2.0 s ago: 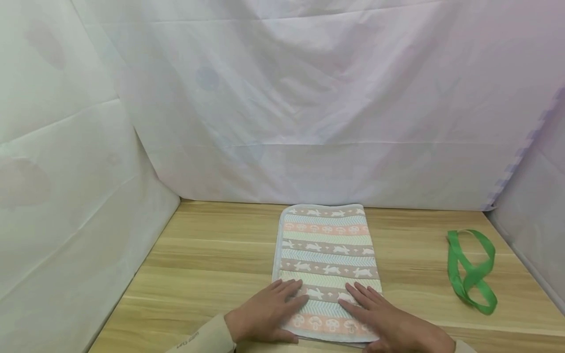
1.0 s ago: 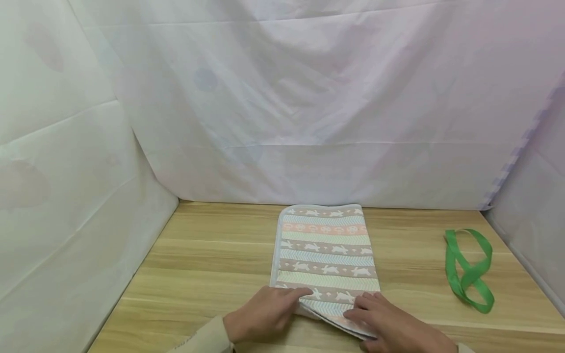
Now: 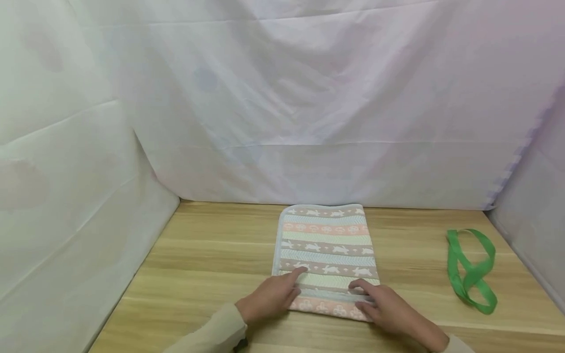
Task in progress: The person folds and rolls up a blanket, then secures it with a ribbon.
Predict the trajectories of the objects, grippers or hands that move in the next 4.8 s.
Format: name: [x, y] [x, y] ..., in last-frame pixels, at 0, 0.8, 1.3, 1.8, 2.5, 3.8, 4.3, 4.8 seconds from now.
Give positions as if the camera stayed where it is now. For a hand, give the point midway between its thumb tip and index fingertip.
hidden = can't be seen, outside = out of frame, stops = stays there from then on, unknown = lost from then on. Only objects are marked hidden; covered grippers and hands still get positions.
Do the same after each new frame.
pastel striped blanket with rabbit pattern: [326, 261] [325, 260] [325, 261] [325, 260] [325, 259] [324, 251] stops
left hand: [304, 282] [301, 287] [302, 293] [302, 302] [298, 297] [298, 271] stops
right hand: [352, 299] [355, 294] [353, 306] [350, 311] [356, 307] [353, 280] stops

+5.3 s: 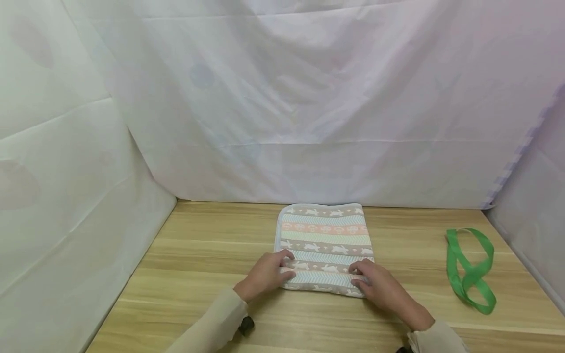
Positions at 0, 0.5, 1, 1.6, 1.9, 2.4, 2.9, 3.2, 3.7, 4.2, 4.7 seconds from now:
left hand: [295, 270] [297, 271] [301, 282] [301, 275] [300, 270] [301, 269] [301, 265] [297, 256] [295, 249] stops
right hand: [353, 280] [353, 283] [352, 292] [354, 287] [355, 283] [355, 283] [353, 279] [352, 269] [354, 262] stops

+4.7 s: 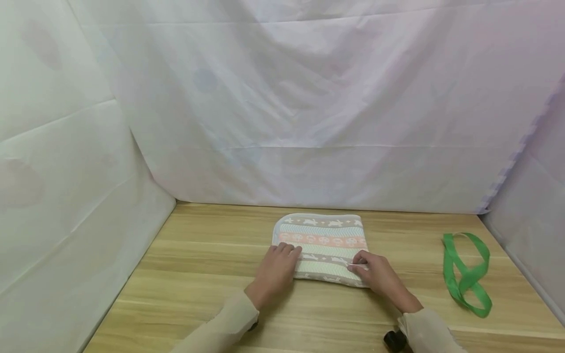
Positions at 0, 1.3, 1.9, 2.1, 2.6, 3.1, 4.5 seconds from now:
left hand: [297, 258] [297, 262] [294, 259] [294, 259] [291, 250] [285, 245] [287, 244]
right hand: [354, 269] [351, 275] [354, 278] [355, 275] [355, 268] [357, 257] [355, 259]

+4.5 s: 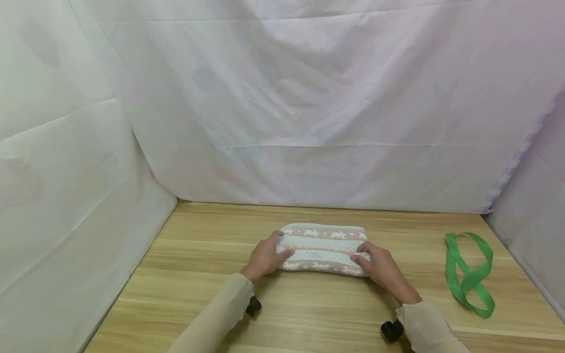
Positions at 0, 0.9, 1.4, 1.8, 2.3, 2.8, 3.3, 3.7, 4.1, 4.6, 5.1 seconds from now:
pastel striped blanket with rabbit pattern: [323, 250] [322, 251] [322, 249] [323, 248] [323, 252] [323, 263] [323, 264] [323, 263] [320, 260] stops
left hand: [288, 244] [295, 247] [301, 257] [299, 253] [297, 253] [298, 257] [298, 251] [296, 248] [296, 249] [312, 254] [313, 256]
right hand: [357, 259] [355, 260] [350, 269] [353, 264] [355, 264] [355, 267] [354, 263] [353, 257] [342, 261] stops

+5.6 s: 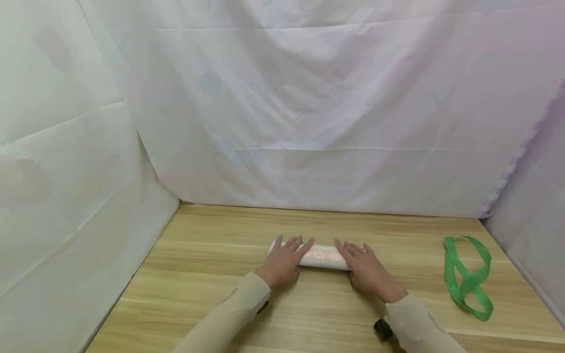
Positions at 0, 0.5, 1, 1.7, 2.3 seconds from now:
pastel striped blanket with rabbit pattern: [321, 257] [322, 253] [323, 233] [325, 239] [325, 239]
left hand: [307, 254] [304, 245] [303, 228] [315, 237] [317, 234]
right hand: [346, 256] [348, 252] [348, 231] [342, 240] [354, 237]

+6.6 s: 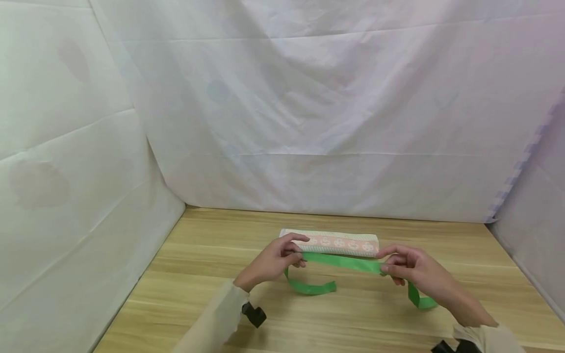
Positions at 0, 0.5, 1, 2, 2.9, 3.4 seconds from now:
green ribbon: [353, 264] [346, 262] [340, 261] [336, 264] [334, 271] [333, 272]
left hand: [307, 250] [284, 247] [262, 244] [233, 247] [221, 253] [217, 257]
right hand: [382, 266] [399, 267] [418, 268] [444, 268] [451, 276] [453, 278]

